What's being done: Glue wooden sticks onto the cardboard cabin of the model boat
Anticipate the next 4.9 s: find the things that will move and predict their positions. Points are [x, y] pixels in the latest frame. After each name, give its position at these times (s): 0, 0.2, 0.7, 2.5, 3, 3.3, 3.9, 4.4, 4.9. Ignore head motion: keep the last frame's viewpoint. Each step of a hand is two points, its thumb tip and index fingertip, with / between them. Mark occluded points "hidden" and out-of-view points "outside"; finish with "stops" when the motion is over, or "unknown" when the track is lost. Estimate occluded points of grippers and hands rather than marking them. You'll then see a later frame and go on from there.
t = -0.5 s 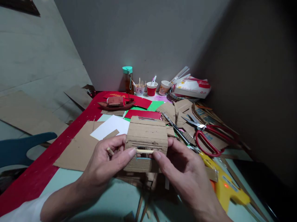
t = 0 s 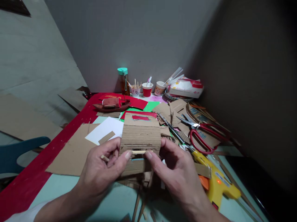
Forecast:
cardboard boat cabin: [141, 145] [139, 149] [137, 149] hidden hidden hidden [119, 134] [124, 139] [132, 143]
short wooden stick: [139, 152] [138, 150] [140, 149] [153, 118] stops
stubby wooden stick: [105, 151] [106, 150] [104, 152] hidden hidden hidden [85, 152] [92, 155] [103, 155]
thin wooden stick: hidden hidden hidden hidden hidden [137, 70] [136, 133] [135, 147] [139, 149]
right hand: [144, 150]/[144, 152] [146, 150]/[144, 154] [153, 148]/[154, 137] [134, 87]/[135, 84] [134, 74]/[136, 71] [140, 56]/[141, 57] [160, 114]/[168, 117] [155, 148]/[147, 147] [151, 150]/[147, 153]

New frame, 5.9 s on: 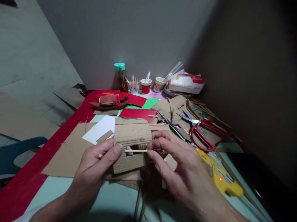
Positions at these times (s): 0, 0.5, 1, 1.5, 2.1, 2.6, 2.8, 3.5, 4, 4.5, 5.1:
cardboard boat cabin: [132, 144] [132, 142] [121, 142] [121, 142] [121, 142] [121, 142] [121, 142] [121, 142] [121, 142] [121, 142] [127, 141]
stubby wooden stick: [101, 156] [103, 150] [109, 161] [120, 178] hidden hidden hidden [110, 179] [110, 170] [76, 145] [95, 141]
thin wooden stick: [137, 150] [140, 147] [134, 155] [137, 167] hidden hidden hidden [136, 190] [135, 168] [132, 154] [134, 147]
snapped wooden stick piece: hidden hidden hidden hidden hidden hidden hidden hidden [162, 182] [159, 167] [151, 157]
left hand: [126, 140]/[133, 142] [131, 141]/[133, 145] [120, 146]/[127, 151] [133, 167]/[134, 180] [127, 171]/[133, 188] [128, 177]/[135, 193] [130, 173]/[136, 186] [140, 182]/[129, 215] [133, 170]/[123, 192] [106, 138]/[97, 153] [119, 140]/[119, 136]
right hand: [152, 150]/[150, 157] [157, 146]/[149, 150] [147, 154]/[146, 161] [143, 170]/[148, 182] [148, 173]/[145, 180] [147, 177]/[137, 183] [149, 177]/[142, 179] [140, 188]/[142, 187] [143, 172]/[141, 179] [143, 154]/[140, 160] [145, 147]/[141, 153]

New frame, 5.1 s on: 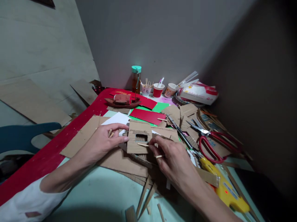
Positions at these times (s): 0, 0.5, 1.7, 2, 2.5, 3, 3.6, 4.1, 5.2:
cardboard boat cabin: [139, 138] [140, 149] [147, 147] [148, 147] [147, 149] [145, 151] [141, 148] [144, 151] [147, 155]
stubby wooden stick: [110, 133] [109, 137] [110, 143] [109, 143] [113, 148] [115, 148] [112, 146] [114, 150] [120, 151]
thin wooden stick: [143, 145] [146, 143] [147, 149] [147, 149] [145, 152] [146, 151] [144, 151] [145, 154] [146, 157]
snapped wooden stick piece: [159, 157] [174, 172] [172, 190] [171, 188] [170, 192] [165, 190] [179, 156] [182, 157] [175, 156]
left hand: [131, 136]/[130, 132] [133, 134]/[127, 138] [134, 138]/[130, 142] [133, 138]/[129, 142] [139, 144]/[137, 148] [146, 149]/[146, 139] [140, 144]/[141, 130] [142, 154]/[142, 132] [140, 143]/[146, 142]
right hand: [154, 147]/[150, 152] [159, 146]/[155, 149] [162, 162]/[163, 177] [163, 160]/[163, 176] [164, 162]/[161, 176] [163, 156]/[159, 175] [154, 145]/[158, 162] [158, 144]/[164, 167] [152, 156]/[152, 165]

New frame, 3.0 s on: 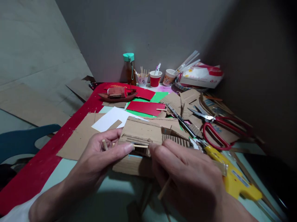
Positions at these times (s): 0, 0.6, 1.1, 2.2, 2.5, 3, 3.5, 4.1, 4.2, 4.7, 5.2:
cardboard boat cabin: [138, 147] [133, 144] [137, 147] [140, 151] [140, 151] [141, 150] [137, 149] [139, 149] [138, 149] [140, 149] [170, 126]
stubby wooden stick: [104, 146] [100, 144] [104, 148] [110, 149] [111, 148] [112, 152] [108, 152] [110, 152] [110, 152] [113, 149] [122, 126]
thin wooden stick: [141, 146] [139, 146] [141, 149] [141, 153] [140, 154] [143, 153] [141, 153] [143, 153] [143, 153] [143, 152] [170, 123]
snapped wooden stick piece: [165, 188] [180, 148] [183, 149] [174, 149] [174, 151] [174, 152] [172, 150] [171, 150] [171, 149] [170, 148] [204, 124]
left hand: [140, 144]/[142, 132] [132, 138]/[135, 123] [136, 149]/[136, 125] [132, 137]/[141, 136] [135, 137]/[141, 136] [143, 148]/[144, 138] [138, 154]/[139, 136] [137, 142]/[139, 136] [137, 144]/[138, 136] [140, 144]/[145, 136] [130, 129]/[133, 129]
right hand: [160, 150]/[157, 171] [150, 139]/[156, 156] [154, 137]/[163, 162] [147, 152]/[149, 161] [142, 154]/[157, 162] [143, 154]/[152, 161] [145, 154]/[161, 165] [149, 151]/[139, 157] [149, 152]/[138, 154] [148, 149]/[154, 163] [179, 124]/[194, 138]

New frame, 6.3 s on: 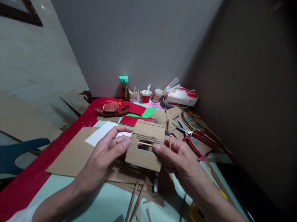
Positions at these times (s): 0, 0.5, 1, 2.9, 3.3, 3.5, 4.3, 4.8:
cardboard boat cabin: [146, 146] [133, 150] [123, 140] [143, 141] [149, 138] [151, 133] [133, 152] [134, 149]
thin wooden stick: [146, 144] [137, 147] [127, 139] hidden hidden hidden hidden [136, 151]
snapped wooden stick piece: [170, 144] [158, 147] [146, 152] hidden hidden [154, 141] [164, 133] [156, 139]
left hand: [133, 136]/[133, 130] [133, 143]/[134, 144] [124, 136]/[125, 137] [136, 151]/[144, 153] [148, 146]/[154, 151] [151, 143]/[155, 145] [135, 149]/[139, 149] [130, 149]/[133, 144]
right hand: [151, 144]/[161, 155] [146, 150]/[151, 155] [144, 151]/[139, 151] [147, 161]/[143, 156] [152, 155]/[148, 154] [159, 150]/[152, 150] [167, 137]/[166, 149] [160, 142]/[160, 154]

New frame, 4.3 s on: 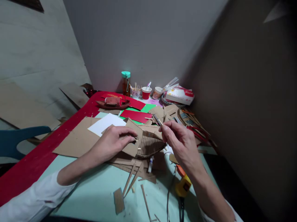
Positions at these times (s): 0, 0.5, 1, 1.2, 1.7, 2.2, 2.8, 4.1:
cardboard boat cabin: [132, 139] [133, 135] [135, 130] stops
snapped wooden stick piece: [160, 123] [153, 128] [143, 139] [143, 139] hidden hidden [140, 146] hidden
left hand: [134, 136]/[138, 137] [130, 135]/[133, 132] [138, 139]/[140, 147] [137, 138]/[138, 147] [135, 142]/[139, 149] [133, 151]/[142, 160] [139, 145]/[138, 156] [129, 141]/[129, 150]
right hand: [163, 126]/[161, 136] [157, 130]/[156, 140] [147, 141]/[143, 146] [148, 141]/[143, 146] [148, 143]/[145, 151] [146, 154]/[141, 160] [144, 148]/[149, 160] [158, 132]/[153, 134]

